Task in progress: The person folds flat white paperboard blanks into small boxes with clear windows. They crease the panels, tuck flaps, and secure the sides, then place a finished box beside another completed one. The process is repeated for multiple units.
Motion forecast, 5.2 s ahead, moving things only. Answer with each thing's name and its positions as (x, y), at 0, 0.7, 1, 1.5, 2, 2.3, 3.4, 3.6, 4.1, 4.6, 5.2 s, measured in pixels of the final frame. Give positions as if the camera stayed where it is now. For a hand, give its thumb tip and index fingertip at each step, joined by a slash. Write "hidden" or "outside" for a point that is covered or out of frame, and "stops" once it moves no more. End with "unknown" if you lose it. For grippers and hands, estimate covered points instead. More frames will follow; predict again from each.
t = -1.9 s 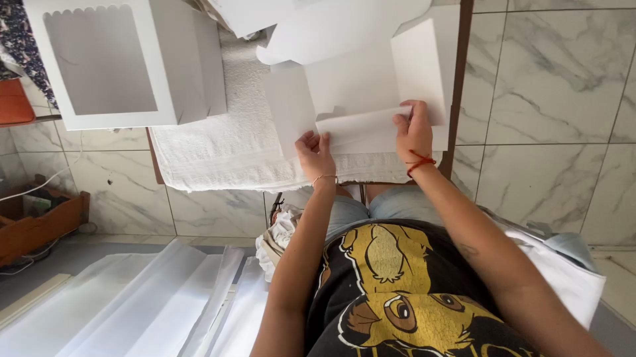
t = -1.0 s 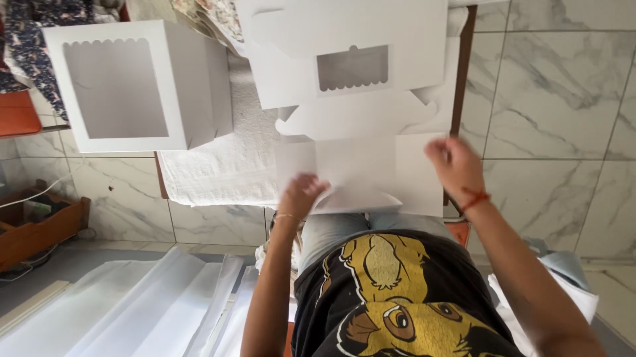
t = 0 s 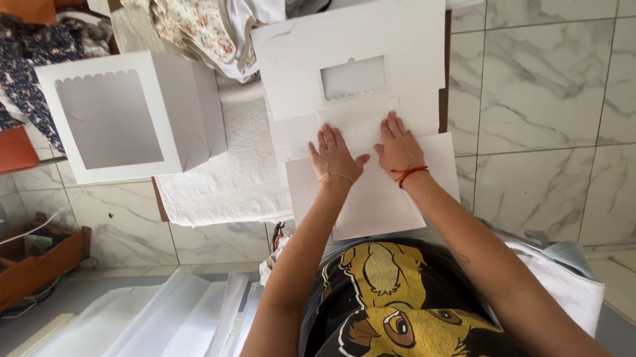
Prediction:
white paperboard window box: (360, 124) (372, 129) (374, 136) (369, 161) (367, 159) (366, 158) (353, 147) (355, 149) (356, 147) (365, 147) (368, 141)
left hand: (369, 159)/(335, 129) (374, 85)/(373, 19) (382, 80)/(386, 32) (410, 138)/(406, 72) (411, 45)/(406, 42) (399, 50)/(409, 24) (294, 117)/(273, 100) (287, 112)/(265, 101) (371, 125)/(346, 99) (326, 62)/(277, 58) (357, 65)/(331, 46)
right hand: (376, 147)/(384, 123) (442, 70)/(450, 74) (457, 91)/(455, 72) (445, 131)/(442, 116) (443, 123)/(441, 116) (372, 124)/(388, 97) (363, 133)/(378, 63) (362, 135)/(379, 63) (366, 124)/(380, 65) (397, 60)/(456, 29) (420, 50)/(428, 30)

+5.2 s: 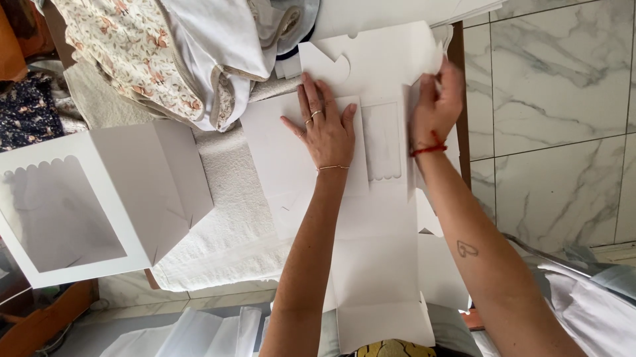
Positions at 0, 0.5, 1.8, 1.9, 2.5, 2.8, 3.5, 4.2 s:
white paperboard window box: (376, 193) (376, 193) (365, 153) (365, 146) (359, 156) (360, 156) (349, 154) (361, 182)
left hand: (352, 103)/(319, 83) (351, 101)/(318, 79) outside/(235, 4) outside (481, 229)/(470, 218) (431, 221)/(437, 205) (417, 218)/(420, 190) (289, 246)/(303, 245)
right hand: (429, 80)/(438, 55) (361, 101)/(395, 65) (465, 20)/(470, 24) (481, 34)/(476, 26) (424, 252)/(433, 259) (427, 274)/(429, 256) (422, 217)/(427, 217) (326, 267)/(322, 235)

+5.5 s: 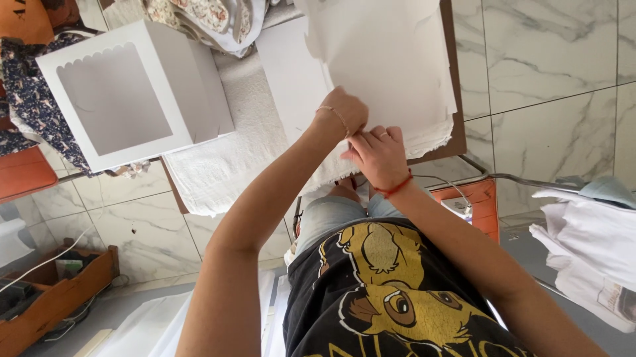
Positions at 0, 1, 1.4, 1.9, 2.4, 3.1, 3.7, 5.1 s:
white paperboard window box: (383, 69) (359, 57) (358, 64) (358, 75) (367, 75) (382, 82) (389, 93) (374, 80)
left hand: (352, 129)/(354, 130) (388, 90)/(390, 94) (402, 78)/(402, 90) (397, 96)/(389, 97) (392, 95)/(374, 103) (401, 97)/(386, 105) (390, 111)/(397, 112) (313, 141)/(315, 129)
right hand: (341, 146)/(352, 137) (391, 29)/(395, 10) (397, 64)/(411, 39) (393, 99)/(410, 79) (418, 85)/(421, 81) (416, 94)/(421, 87) (420, 99)/(435, 97) (317, 83)/(305, 82)

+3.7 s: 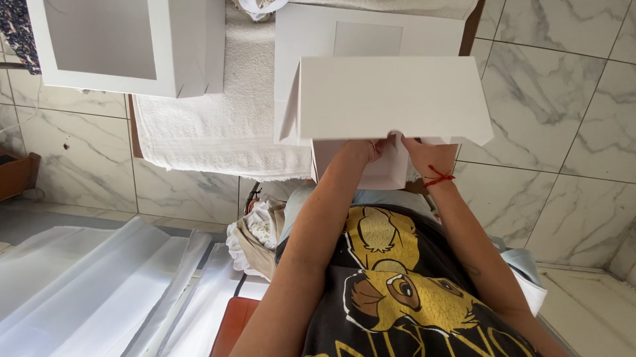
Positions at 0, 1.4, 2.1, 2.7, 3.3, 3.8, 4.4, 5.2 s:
white paperboard window box: (383, 114) (374, 98) (373, 93) (372, 105) (343, 117) (357, 103) (361, 118) (379, 100)
left hand: (376, 130)/(382, 133) (296, 134)/(302, 123) (290, 153)/(284, 152) (293, 146)/(286, 144) (274, 85)/(289, 79) (286, 67)/(293, 59) (327, 87)/(334, 101) (394, 161)/(380, 164)
right hand: (407, 133)/(421, 137) (319, 76)/(308, 70) (303, 103)/(310, 108) (304, 117)/(302, 119) outside/(329, 22) outside (368, 58)/(361, 85) (468, 142)/(498, 82)

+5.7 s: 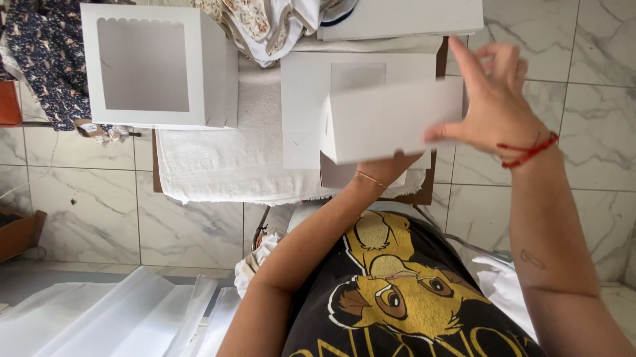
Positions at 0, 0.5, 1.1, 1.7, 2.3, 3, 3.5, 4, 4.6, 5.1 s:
white paperboard window box: (383, 129) (382, 110) (370, 108) (373, 94) (372, 93) (373, 92) (380, 96) (391, 105) (381, 128) (368, 129)
left hand: (435, 140)/(410, 143) (415, 126)/(413, 116) (441, 122)/(409, 107) (405, 106)/(405, 110) (411, 101)/(409, 105) (419, 110)/(420, 96) (322, 150)/(285, 137) (340, 127)/(344, 54) (338, 164)/(346, 136) (324, 183)/(343, 169)
right hand: (426, 145)/(451, 41) (461, 123)/(465, 102) (458, 95)/(471, 85) (476, 54)/(453, 40) (432, 87)/(439, 68) (450, 93)/(449, 88) (427, 114)/(459, 80) (432, 107)/(461, 78) (424, 162)/(433, 156) (404, 181)/(395, 166)

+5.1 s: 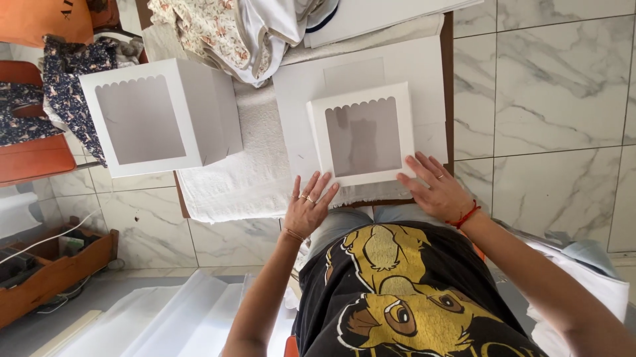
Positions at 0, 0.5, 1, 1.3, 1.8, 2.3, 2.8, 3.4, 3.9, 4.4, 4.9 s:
white paperboard window box: (363, 137) (359, 132) (359, 140) (186, 120) (106, 121) stops
flat white paperboard box blank: (356, 81) (356, 81) (356, 81) (356, 81) (356, 81) (360, 108) (382, 129) (409, 96) (407, 140) (357, 108) (344, 111)
left hand: (326, 198)/(341, 184) (360, 122)/(344, 94) (319, 163)/(310, 150) (123, 196)/(74, 181) (66, 228)/(39, 228) (296, 154)/(279, 141) (300, 157)/(286, 136) (361, 106)/(370, 108) (364, 105)/(380, 94) (309, 44)/(304, 23) (297, 151)/(276, 148)
right hand: (409, 187)/(394, 175) (357, 116)/(361, 87) (395, 142)/(403, 130) (258, 171)/(260, 119) (256, 141)/(253, 110) (434, 119)/(458, 104) (461, 141)/(478, 123) (379, 173)/(414, 124) (396, 160)/(401, 146) (421, 155)/(426, 145) (421, 126)/(431, 127)

